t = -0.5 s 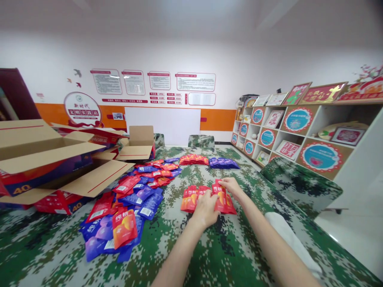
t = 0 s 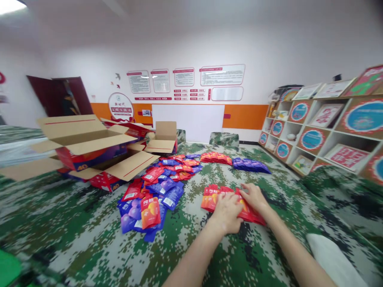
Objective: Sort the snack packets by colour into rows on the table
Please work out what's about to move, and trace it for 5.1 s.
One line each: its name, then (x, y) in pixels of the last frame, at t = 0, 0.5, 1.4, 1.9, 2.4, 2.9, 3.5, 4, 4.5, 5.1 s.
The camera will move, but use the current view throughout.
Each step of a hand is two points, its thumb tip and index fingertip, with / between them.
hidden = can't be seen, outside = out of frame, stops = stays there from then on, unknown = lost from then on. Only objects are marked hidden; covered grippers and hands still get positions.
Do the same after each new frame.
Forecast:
red snack packet: (153, 175) (153, 175) (153, 174) (189, 183) (217, 204) (228, 202) (262, 212) (259, 212) (259, 213) (252, 209)
left hand: (243, 220)/(242, 209) (240, 213)/(238, 204) (148, 181)/(155, 175) (183, 186)/(183, 181) (221, 218)/(218, 207) (232, 218)/(229, 205) (264, 232)/(267, 216) (260, 224)/(260, 221) (259, 224)/(258, 220) (193, 190)/(196, 181)
right hand: (240, 190)/(239, 187) (237, 188)/(234, 187) (161, 183)/(159, 186) (195, 169)/(192, 170) (225, 184)/(226, 194) (235, 187)/(235, 194) (262, 198)/(259, 201) (256, 198)/(251, 193) (255, 199)/(249, 194) (207, 182)/(203, 176)

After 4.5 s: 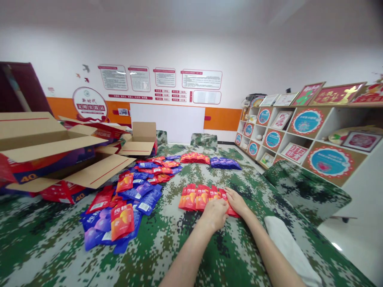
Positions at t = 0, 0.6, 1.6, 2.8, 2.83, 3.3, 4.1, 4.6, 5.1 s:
red snack packet: (124, 182) (124, 182) (126, 182) (187, 195) (188, 195) (192, 202) (201, 197) (199, 197) (201, 200)
left hand: (229, 216)/(229, 212) (170, 191)/(173, 182) (123, 187)/(123, 177) (184, 185)/(184, 188) (185, 185)/(185, 188) (195, 202)/(196, 198) (192, 209)/(194, 197) (192, 211)/(197, 200) (198, 224)/(203, 205)
right hand: (228, 194)/(224, 190) (184, 182)/(180, 177) (134, 185)/(131, 186) (185, 180)/(186, 184) (186, 179)/(187, 184) (196, 181)/(197, 185) (200, 179)/(200, 183) (199, 182)/(198, 184) (195, 189)/(190, 189)

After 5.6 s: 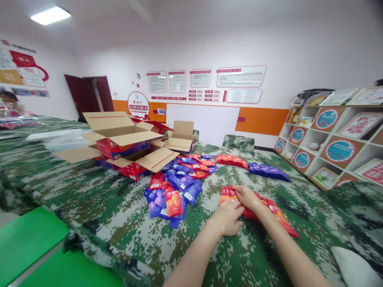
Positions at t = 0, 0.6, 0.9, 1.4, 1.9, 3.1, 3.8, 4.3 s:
red snack packet: (174, 203) (174, 203) (173, 203) (182, 200) (235, 203) (257, 201) (255, 207) (249, 205)
left hand: (245, 225)/(248, 210) (178, 195)/(173, 182) (173, 195)/(169, 182) (187, 193)/(180, 178) (246, 216)/(239, 208) (251, 208)/(258, 202) (252, 217)/(258, 208) (249, 214)/(253, 213)
right hand: (236, 191)/(230, 187) (188, 194)/(187, 189) (175, 203)/(178, 193) (185, 196)/(188, 186) (243, 186)/(242, 191) (261, 186)/(261, 190) (252, 190)/(251, 186) (245, 196)/(240, 191)

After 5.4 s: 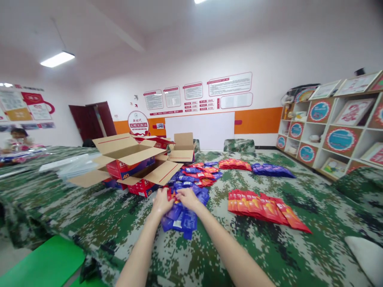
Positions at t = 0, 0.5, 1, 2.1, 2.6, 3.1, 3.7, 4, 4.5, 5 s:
red snack packet: (168, 195) (168, 193) (178, 193) (252, 197) (284, 206) (286, 211) (285, 213) (283, 212) hidden hidden
left hand: (174, 198)/(169, 191) (171, 200)/(170, 193) (176, 194)/(179, 189) (254, 205)/(249, 201) (286, 222)/(281, 209) (289, 224)/(282, 215) (286, 224)/(287, 217) (286, 224)/(286, 222) (249, 215)/(254, 205) (241, 214)/(252, 206)
right hand: (180, 196)/(175, 197) (175, 199)/(170, 198) (185, 194)/(181, 189) (260, 185)/(261, 193) (286, 193)/(289, 200) (281, 198)/(284, 205) (285, 210)/(274, 197) (281, 211)/(272, 202) (306, 234)/(292, 206) (300, 230)/(286, 213)

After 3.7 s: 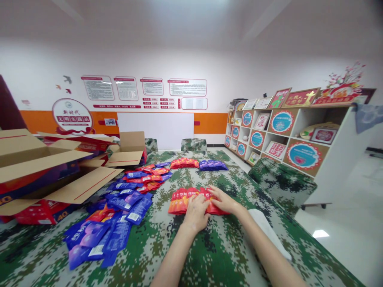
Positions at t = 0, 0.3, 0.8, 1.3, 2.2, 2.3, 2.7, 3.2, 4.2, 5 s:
row of red snack packets: (197, 200) (197, 200) (201, 202) (197, 202) (199, 199) (200, 198) (207, 189) (218, 178) stops
left hand: (210, 214)/(211, 207) (210, 213)/(211, 211) (183, 214)/(188, 202) (177, 214)/(187, 203) (180, 209)/(189, 200) (181, 207)/(190, 198) (192, 197)/(199, 191) (206, 185)/(211, 181) (207, 183)/(211, 174) (155, 189)/(157, 190)
right hand: (213, 200)/(207, 190) (210, 202)/(206, 194) (223, 217)/(217, 196) (220, 215)/(213, 202) (220, 211)/(213, 200) (220, 210)/(214, 199) (227, 199)/(220, 190) (237, 187)/(229, 179) (236, 182)/(231, 172) (171, 184)/(172, 186)

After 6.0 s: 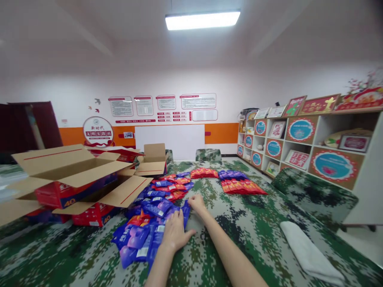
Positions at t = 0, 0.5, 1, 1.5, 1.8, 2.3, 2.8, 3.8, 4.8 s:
blue snack packet: (186, 211) (202, 217) (203, 221) (197, 213) (196, 212) stops
blue snack packet: hidden (172, 214) (172, 214) (172, 214) (172, 214) (172, 214) (174, 208) (209, 207) (207, 212)
left hand: (191, 228)/(183, 209) (204, 215)/(205, 210) (206, 236)/(199, 210) (199, 226)/(199, 213) (199, 222)/(201, 214) (190, 214)/(193, 208) (178, 211)/(181, 211) (210, 212)/(206, 205) (209, 224)/(209, 213)
right hand: (190, 202)/(188, 205) (201, 197)/(202, 202) (201, 202)/(203, 207) (197, 200)/(196, 197) (197, 201)/(195, 199) (191, 196)/(189, 195) (172, 203)/(173, 206) (210, 198)/(209, 200) (211, 201)/(209, 203)

